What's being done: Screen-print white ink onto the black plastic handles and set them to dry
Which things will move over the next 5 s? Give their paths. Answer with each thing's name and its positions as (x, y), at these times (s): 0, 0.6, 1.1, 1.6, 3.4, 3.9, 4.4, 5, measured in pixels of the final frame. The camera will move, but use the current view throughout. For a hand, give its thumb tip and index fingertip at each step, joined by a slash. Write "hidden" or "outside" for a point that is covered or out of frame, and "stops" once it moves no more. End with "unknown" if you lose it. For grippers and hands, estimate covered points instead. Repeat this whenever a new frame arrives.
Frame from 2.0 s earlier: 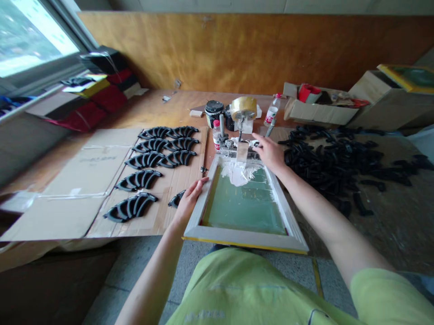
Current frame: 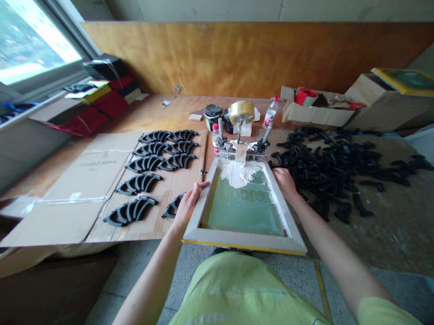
aluminium printing screen with green mesh: (243, 202) (240, 204) (240, 205) (254, 160) (252, 163) stops
small ink-covered squeegee: hidden (238, 188) (236, 175) hidden hidden hidden hidden hidden
black plastic handle: hidden hidden hidden (243, 187) hidden hidden (221, 209) (212, 211)
left hand: (200, 185)/(207, 184) (211, 202)/(210, 195) (211, 201)/(208, 193) (191, 155)/(201, 153) (222, 209)/(220, 221) unknown

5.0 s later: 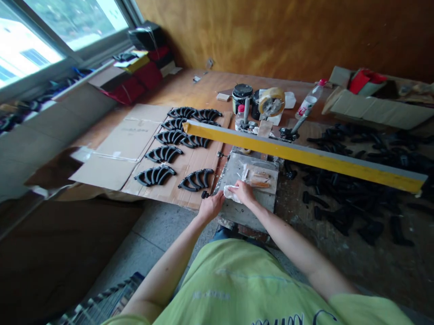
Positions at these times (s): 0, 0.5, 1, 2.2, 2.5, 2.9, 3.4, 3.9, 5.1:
aluminium printing screen with green mesh: (275, 151) (275, 151) (275, 151) (275, 151) (275, 151) (275, 151) (275, 151) (258, 181) (247, 192)
white tissue: (231, 192) (247, 207) (228, 186) (291, 132) stops
black plastic handle: (222, 193) (228, 193) (219, 193) hidden hidden hidden (253, 175) hidden hidden
left hand: (224, 197)/(223, 196) (225, 196)/(225, 192) (225, 196)/(223, 195) (221, 198)/(222, 204) (264, 201)/(263, 202) (288, 198)/(288, 194) (226, 169)/(227, 168) (211, 149)/(224, 157) (223, 181)/(224, 176)
right hand: (228, 188)/(235, 190) (244, 204)/(248, 202) (230, 190)/(234, 189) (302, 154)/(302, 147) (308, 176)/(303, 173) (311, 173)/(311, 167) (259, 180)/(254, 177) (296, 167)/(291, 163) (258, 179)/(253, 180)

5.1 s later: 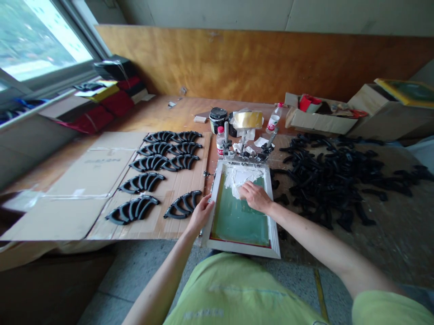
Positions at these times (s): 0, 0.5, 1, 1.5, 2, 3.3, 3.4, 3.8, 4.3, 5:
aluminium printing screen with green mesh: (240, 207) (248, 204) (254, 164) (254, 164) (254, 164) (254, 164) (254, 164) (255, 170) (248, 202) (241, 206)
small ink-covered squeegee: (240, 190) (256, 148) hidden hidden hidden hidden hidden hidden hidden (242, 194)
nested bunch of black handles: (185, 204) (185, 204) (185, 204) (180, 205) (183, 186) (187, 179) stops
black plastic handle: (171, 213) (171, 213) (171, 213) (171, 214) (177, 193) hidden hidden hidden hidden hidden
black plastic handle: hidden hidden (241, 188) (161, 232) (169, 196) hidden hidden hidden hidden hidden
black plastic handle: hidden hidden hidden hidden hidden (262, 185) (252, 184) (245, 190) hidden hidden
left hand: (214, 201)/(214, 196) (204, 185)/(211, 184) (224, 188)/(228, 191) (161, 226)/(171, 237) (175, 195)/(179, 203) (206, 177)/(204, 175) (207, 171)/(205, 171) (208, 153)/(210, 156) (207, 182)/(210, 184) (214, 200)/(213, 197)
right hand: (247, 193)/(243, 194) (259, 152)/(259, 143) (247, 195)/(247, 194) (189, 209)/(191, 203) (190, 195)/(194, 189) (260, 190)/(263, 186) (254, 191)/(254, 187) (250, 195)/(245, 191) (275, 179)/(270, 175) (250, 196)/(246, 199)

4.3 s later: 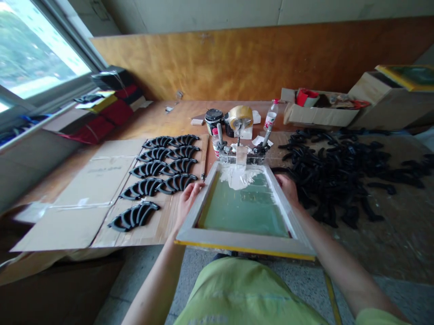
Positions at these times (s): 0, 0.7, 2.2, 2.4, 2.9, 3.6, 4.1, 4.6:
aluminium printing screen with green mesh: (243, 204) (239, 208) (236, 170) (236, 170) (248, 166) (241, 207) (241, 208) (244, 196)
small ink-covered squeegee: hidden (239, 196) hidden hidden hidden (240, 174) (237, 195) hidden
black plastic handle: hidden hidden (206, 206) (186, 214) stops
black plastic handle: hidden hidden hidden (276, 201) (240, 192) hidden hidden hidden
left hand: (200, 187)/(204, 188) (210, 204)/(210, 200) (206, 203)/(208, 216) (192, 209)/(187, 221) (188, 164)/(198, 171) (212, 205)/(210, 199) (211, 205)/(210, 199) (190, 180)/(204, 180)
right hand: (272, 179)/(267, 175) (247, 198)/(242, 200) (259, 201)/(256, 199) (278, 198)/(279, 199) (244, 195)/(240, 193) (242, 179)/(240, 178) (245, 194)/(239, 195) (269, 160)/(268, 156)

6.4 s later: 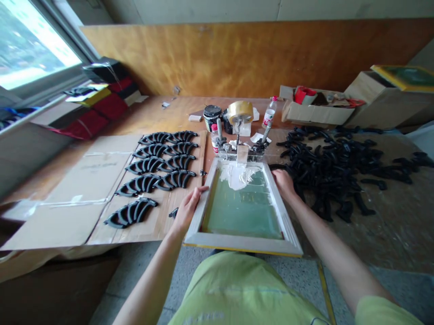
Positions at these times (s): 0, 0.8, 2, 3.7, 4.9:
aluminium printing screen with green mesh: (241, 203) (239, 204) (240, 165) (241, 203) (241, 205)
small ink-covered squeegee: hidden (237, 180) hidden hidden (233, 145)
black plastic handle: hidden hidden (219, 208) (169, 217) (169, 217)
left hand: (200, 190)/(207, 189) (210, 203)/(208, 196) (215, 207)/(222, 213) (202, 196)/(206, 192) (202, 197)/(205, 192)
right hand: (267, 174)/(267, 172) (243, 185)/(240, 187) (237, 211)/(233, 209) (270, 167)/(267, 158) (242, 161)/(238, 148)

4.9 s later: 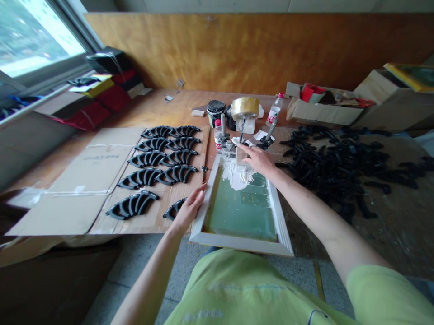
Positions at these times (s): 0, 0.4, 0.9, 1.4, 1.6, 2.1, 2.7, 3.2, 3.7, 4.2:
aluminium printing screen with green mesh: (242, 202) (258, 158) (263, 160) (263, 160) (263, 160) (244, 199) (240, 201) (241, 200) (260, 159) (244, 165)
small ink-covered squeegee: (237, 142) hidden hidden hidden hidden hidden (240, 184) (241, 182) hidden hidden
black plastic handle: hidden (244, 184) (183, 217) (165, 216) stops
black plastic handle: hidden hidden hidden (276, 179) (242, 185) hidden hidden hidden (245, 185) (206, 209)
left hand: (204, 193)/(206, 188) (194, 154)/(202, 152) (183, 212)/(192, 217) (173, 212)/(173, 224) (183, 174)/(186, 179) (201, 181)/(209, 182) (211, 199)/(211, 193) (211, 197)/(211, 193) (193, 151)/(204, 150) (205, 206)/(212, 208)
right hand: (246, 158)/(241, 144) (257, 181)/(255, 176) (280, 188)/(281, 183) (276, 184)/(278, 182) (249, 188)/(241, 186) (276, 167)/(270, 167) (247, 183)/(244, 186) (243, 183)/(237, 182) (267, 167)/(267, 166) (252, 190)/(248, 190)

